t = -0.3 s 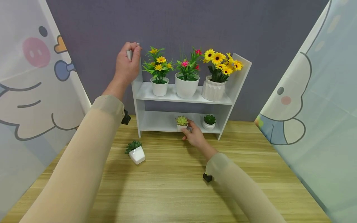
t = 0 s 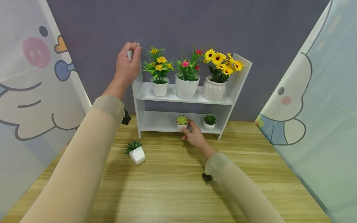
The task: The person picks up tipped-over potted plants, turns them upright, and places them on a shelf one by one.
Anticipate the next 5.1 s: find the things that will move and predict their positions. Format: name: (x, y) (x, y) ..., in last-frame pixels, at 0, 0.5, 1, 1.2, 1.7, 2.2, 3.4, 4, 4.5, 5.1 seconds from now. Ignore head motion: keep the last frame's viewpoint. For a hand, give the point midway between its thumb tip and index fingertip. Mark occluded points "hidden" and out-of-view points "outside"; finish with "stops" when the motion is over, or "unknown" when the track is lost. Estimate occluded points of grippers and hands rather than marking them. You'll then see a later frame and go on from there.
right hand: (183, 124) (183, 123) (186, 126) (187, 128) (183, 142) (170, 152) (138, 159) (136, 157) (139, 155) (136, 152)

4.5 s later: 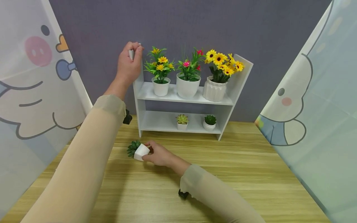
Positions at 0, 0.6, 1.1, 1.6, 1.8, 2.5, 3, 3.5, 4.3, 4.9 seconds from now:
dark green succulent in angular white pot: (139, 151) (139, 150) (139, 150) (141, 150) (142, 150) (144, 150) (145, 150) (146, 150) (150, 135) (157, 124)
right hand: (140, 154) (137, 151) (138, 153) (142, 153) (143, 153) (146, 154) (147, 155) (147, 155) (151, 137) (159, 125)

